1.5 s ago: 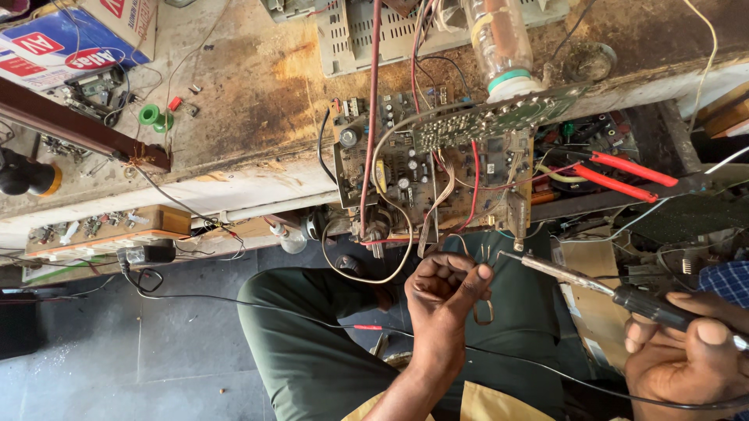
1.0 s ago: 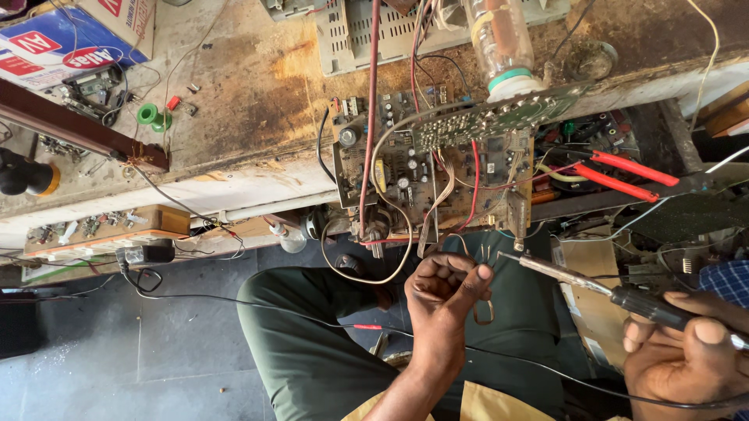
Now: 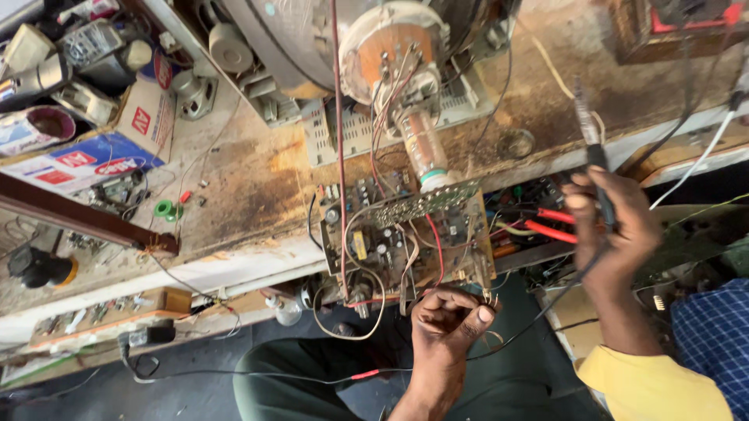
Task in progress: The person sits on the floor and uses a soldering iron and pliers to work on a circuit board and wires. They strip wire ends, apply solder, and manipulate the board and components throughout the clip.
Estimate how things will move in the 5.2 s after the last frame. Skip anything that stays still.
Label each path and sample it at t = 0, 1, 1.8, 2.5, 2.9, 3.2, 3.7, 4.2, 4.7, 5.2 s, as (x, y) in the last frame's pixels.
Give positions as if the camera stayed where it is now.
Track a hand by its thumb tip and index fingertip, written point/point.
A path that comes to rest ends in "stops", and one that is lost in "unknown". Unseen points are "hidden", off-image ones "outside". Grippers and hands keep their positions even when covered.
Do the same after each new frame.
soldering iron with black handle: (596, 158) (573, 199) (541, 264) (532, 271) (531, 272) (536, 267) (531, 273) (531, 276) (541, 169) (513, 141)
small round flux tin: (515, 145) (529, 233) (513, 280) (509, 284) (508, 286) (509, 283) (507, 288) (506, 291) (501, 204) (476, 164)
beige ribbon wire with stripped ends: (488, 322) (500, 312) (483, 319) (482, 320) (478, 319) (478, 319) (484, 328) (477, 330) (472, 330) (467, 327)
left hand: (489, 311)/(475, 310) (496, 293)/(477, 284) (488, 296)/(468, 293) (482, 291)/(462, 289) (481, 289)/(464, 286) (481, 293)/(463, 290) (486, 301)/(469, 296) (482, 302)/(465, 296) (471, 307)/(450, 301) (467, 306)/(444, 300)
right hand: (575, 196)/(591, 178) (517, 255)/(558, 221) (513, 303)/(525, 289) (509, 306)/(516, 294) (508, 307)/(516, 296) (513, 305)/(519, 292) (513, 310)/(518, 298) (511, 311)/(516, 299) (494, 220)/(521, 189) (497, 177)/(506, 156)

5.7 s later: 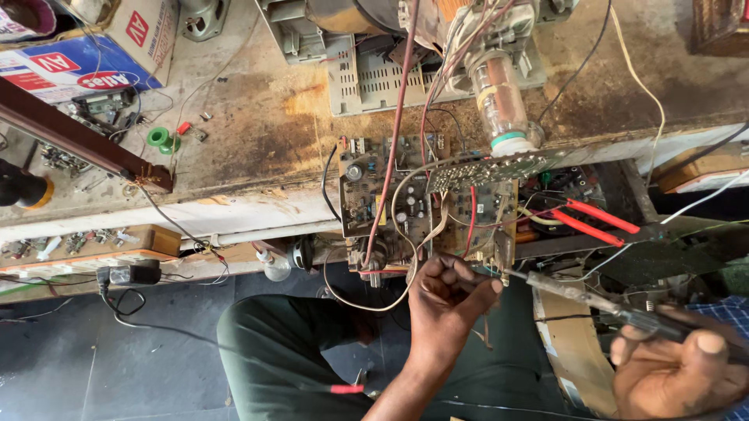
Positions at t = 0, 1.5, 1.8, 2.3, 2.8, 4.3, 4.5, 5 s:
soldering iron with black handle: (638, 318) (604, 302) (604, 300) (612, 304) stops
right hand: (708, 337)/(654, 334) (667, 320)/(618, 316) (669, 320)/(620, 318) (686, 326)/(634, 324) (676, 318)/(620, 328) (681, 317)/(629, 343) (682, 317)/(630, 342) (685, 318)/(622, 332)

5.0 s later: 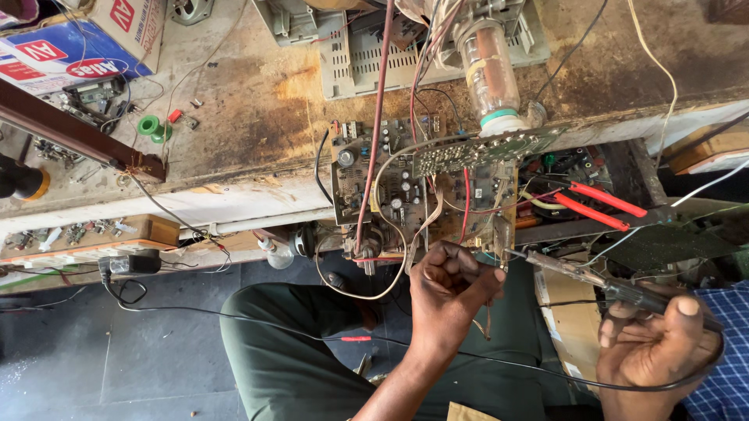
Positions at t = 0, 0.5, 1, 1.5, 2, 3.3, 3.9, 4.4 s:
soldering iron with black handle: (614, 289) (615, 290) (615, 291) (618, 290) (617, 289) (650, 213) (572, 249) (570, 231)
beige ribbon wire with stripped ends: (488, 306) (486, 304) (488, 303) (489, 304) (494, 305) (430, 351) (451, 183) (451, 183)
left hand: (497, 272)/(471, 269) (497, 272)/(470, 268) (499, 275)/(472, 267) (498, 273)/(471, 269) (497, 274)/(472, 267) (450, 350)/(446, 327) (343, 304)/(357, 291) (346, 245)/(350, 239)
right hand: (692, 302)/(625, 317) (692, 306)/(636, 330) (695, 302)/(642, 330) (699, 304)/(638, 325) (693, 301)/(638, 316) (670, 342)/(656, 321) (522, 275)/(556, 255) (496, 258)/(544, 242)

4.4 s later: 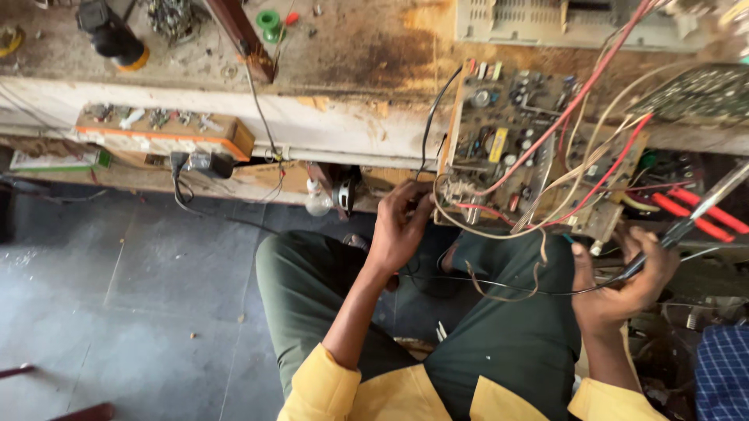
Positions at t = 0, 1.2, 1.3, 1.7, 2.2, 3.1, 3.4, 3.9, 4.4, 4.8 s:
soldering iron with black handle: (679, 230) outside outside outside hidden hidden hidden hidden hidden hidden
large TV circuit board: (541, 158) (597, 209) (600, 221) (559, 227) (550, 225) (569, 222) (569, 222) (565, 221) (564, 223) (572, 226)
left hand: (432, 195)/(435, 190) (452, 236)/(473, 212) (454, 227)/(472, 208) (450, 184)/(451, 176) (445, 159)/(439, 164) (455, 159)/(450, 170) (452, 158)/(450, 169) (452, 158)/(451, 169) (452, 159)/(454, 167) (458, 166)/(455, 171)
right hand: (578, 245)/(645, 236) outside outside (698, 237)/outside (684, 217)/(735, 212) (727, 197)/(718, 177) (723, 196)/(715, 178) (729, 169)/(716, 151) (732, 145)/(718, 129) (739, 163)/(727, 144)

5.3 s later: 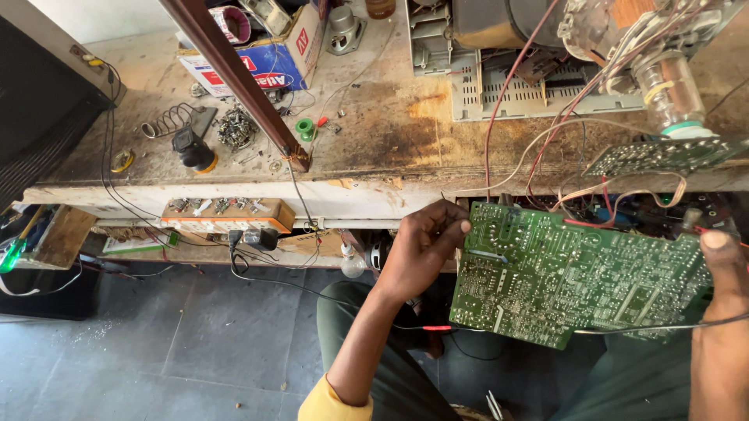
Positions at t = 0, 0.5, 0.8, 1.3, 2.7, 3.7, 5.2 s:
soldering iron with black handle: hidden hidden hidden hidden hidden outside (729, 325)
large TV circuit board: (579, 276) (584, 263) (587, 262) (604, 279) (618, 318) (590, 211) (570, 258)
left hand: (468, 224)/(469, 227) (472, 216)/(475, 217) (475, 217)/(477, 217) (476, 249)/(470, 239) (475, 270)/(466, 257) (452, 233)/(455, 231) (448, 231)/(437, 233)
right hand: (714, 241)/(702, 229) (720, 234)/(707, 233) (717, 236)/(717, 230) (730, 252)/(727, 247) outside (717, 249)/outside (650, 316)/(735, 304)

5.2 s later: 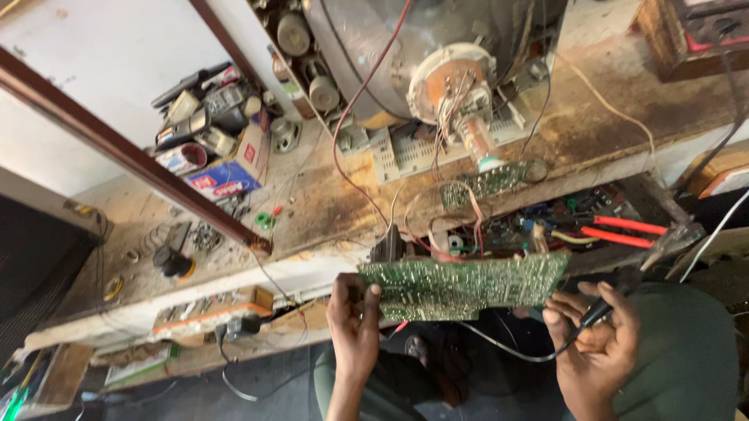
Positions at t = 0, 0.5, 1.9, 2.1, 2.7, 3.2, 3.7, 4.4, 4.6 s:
soldering iron with black handle: (606, 304) (627, 304) (614, 225) (628, 174) (610, 211) (625, 222) (644, 236) (682, 226) (681, 229)
large TV circuit board: (462, 284) (474, 315) (479, 267) (474, 247) (474, 249) (478, 260) stops
beige ribbon wire with stripped ends: (474, 210) (474, 210) (474, 210) (474, 210) (474, 210) (472, 234) (497, 278) (499, 260) (492, 255)
left hand: (375, 287)/(368, 290) (392, 301)/(383, 302) (397, 269)/(385, 273) (395, 246)/(384, 248) (440, 249)/(438, 248) (445, 241)/(451, 256) (518, 285)/(519, 277) (497, 264)/(497, 240) (487, 259)/(500, 243)
right hand: (554, 314)/(603, 286) (553, 327)/(602, 302) (553, 240)/(608, 212) (545, 218)/(598, 189) (540, 239)/(594, 212) (556, 243)/(611, 220) (576, 252)/(636, 227) (591, 255)/(656, 232) (593, 253)/(658, 234)

